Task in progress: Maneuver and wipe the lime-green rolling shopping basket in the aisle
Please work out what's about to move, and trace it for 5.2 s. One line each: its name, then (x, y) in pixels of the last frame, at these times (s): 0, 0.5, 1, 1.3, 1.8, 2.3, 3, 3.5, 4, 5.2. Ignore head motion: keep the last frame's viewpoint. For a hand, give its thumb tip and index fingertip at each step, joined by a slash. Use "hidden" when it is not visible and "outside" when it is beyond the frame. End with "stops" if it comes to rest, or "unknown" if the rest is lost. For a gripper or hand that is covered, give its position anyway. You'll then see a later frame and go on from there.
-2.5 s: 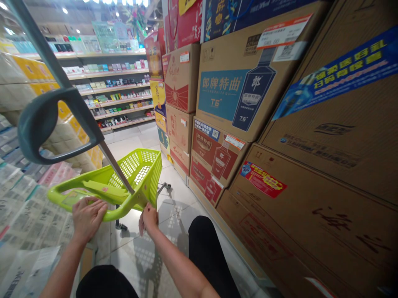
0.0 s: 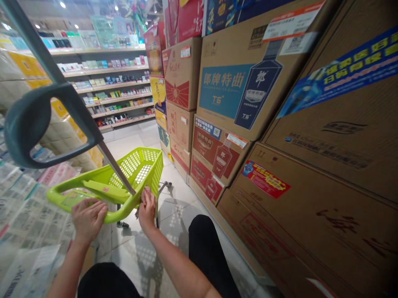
lime-green rolling shopping basket: (121, 180) (120, 180) (113, 185) (111, 187) (108, 196) (112, 195) (108, 194) stops
pink cleaning cloth: (139, 210) (140, 203) (136, 186) (139, 201) (151, 200) (147, 167) (151, 167) (154, 159) (153, 155) (142, 142)
left hand: (105, 207)/(108, 209) (105, 207)/(108, 210) (106, 209)/(108, 213) (107, 211)/(110, 217) (125, 215)/(129, 223) (118, 206)/(118, 200) (121, 203)/(120, 200) (126, 203)/(124, 202) (127, 204)/(124, 203) (119, 206)/(118, 203)
right hand: (145, 206)/(144, 191) (142, 203)/(139, 188) (139, 187)/(131, 191) (141, 216)/(134, 197) (153, 205)/(144, 201) (150, 175)/(140, 167) (150, 171)/(147, 166) (153, 167)/(149, 158) (155, 162)/(148, 153) (142, 140)/(135, 132)

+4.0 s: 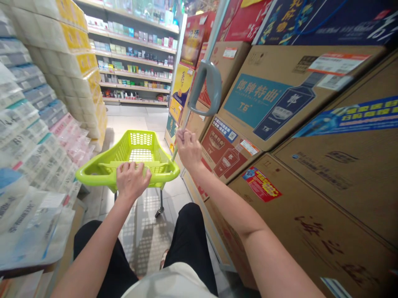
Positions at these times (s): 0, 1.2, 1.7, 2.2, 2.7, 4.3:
lime-green rolling shopping basket: (134, 160) (132, 158) (131, 159) (132, 160) (136, 158) (151, 153)
pink cleaning cloth: (182, 135) (186, 118) (188, 128) (174, 164) (160, 177) hidden
left hand: (148, 170)/(142, 169) (140, 170)/(136, 168) (136, 172)/(133, 169) (136, 173)/(134, 168) (139, 170)/(137, 167) (145, 180)/(144, 177)
right hand: (182, 141)/(177, 132) (186, 117)/(183, 107) (192, 127)/(185, 112) (172, 166)/(167, 160) (159, 177)/(156, 178) unknown

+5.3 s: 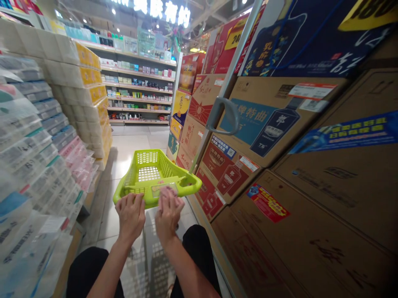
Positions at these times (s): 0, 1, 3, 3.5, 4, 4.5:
lime-green rolling shopping basket: (154, 177) (146, 184) (147, 185) (149, 173) (146, 175) (140, 178)
pink cleaning cloth: (169, 197) (176, 180) hidden (133, 182) (146, 183) (146, 185)
left hand: (143, 201)/(144, 197) (142, 205)/(141, 208) (133, 198)/(130, 207) (139, 189)/(130, 179) (140, 189)/(135, 183) (139, 190)/(136, 183)
right hand: (165, 200)/(161, 191) (176, 178)/(172, 178) unknown

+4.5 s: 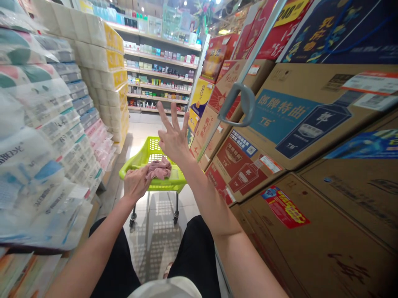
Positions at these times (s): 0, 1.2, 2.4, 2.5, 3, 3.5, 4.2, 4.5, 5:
lime-green rolling shopping basket: (154, 162) (160, 159) (159, 160) (157, 160) (155, 154) stops
pink cleaning cloth: (159, 170) (169, 173) (208, 123) (203, 127) (197, 128) (194, 141) (203, 132) (196, 144) (194, 136)
left hand: (153, 173)/(150, 166) (158, 181)/(145, 179) (151, 164)/(140, 170) (150, 164)/(138, 171) (150, 159)/(138, 166) unknown
right hand: (164, 136)/(156, 136) (170, 181)/(167, 174) (205, 131)/(202, 125) (199, 137)/(196, 132) (194, 133)/(192, 131) (195, 134)/(197, 139) (205, 124)/(200, 124) (196, 134)/(195, 136) (192, 141)/(191, 132)

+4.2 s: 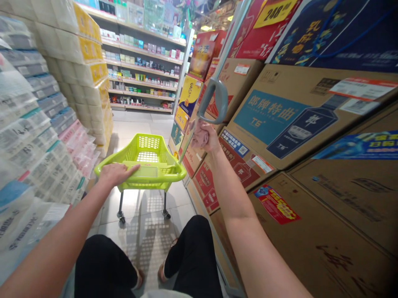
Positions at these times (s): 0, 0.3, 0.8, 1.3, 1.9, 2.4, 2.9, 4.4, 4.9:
pink cleaning cloth: (200, 137) (192, 150) (189, 140) (190, 146) (199, 132) (195, 140) (192, 147) (187, 168) (188, 182)
right hand: (201, 129)/(196, 129) (192, 139)/(190, 141) (187, 146)/(186, 136) (188, 150)/(188, 142) (194, 144)/(193, 135) (191, 150)/(190, 143) (193, 151)/(190, 145) (183, 166)/(185, 172) (186, 176)/(180, 172)

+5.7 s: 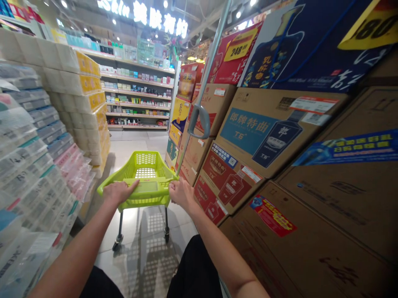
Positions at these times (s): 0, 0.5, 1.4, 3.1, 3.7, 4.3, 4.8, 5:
lime-green rolling shopping basket: (143, 178) (144, 178) (146, 181) (141, 176) (129, 177) stops
pink cleaning cloth: (172, 188) (178, 191) (187, 195) hidden (160, 169) (160, 168) (156, 167) (155, 166)
left hand: (139, 180)/(126, 191) (139, 181)/(126, 192) (139, 184)/(126, 194) (162, 190)/(152, 181) (161, 187)/(152, 177) (160, 189)/(150, 177) stops

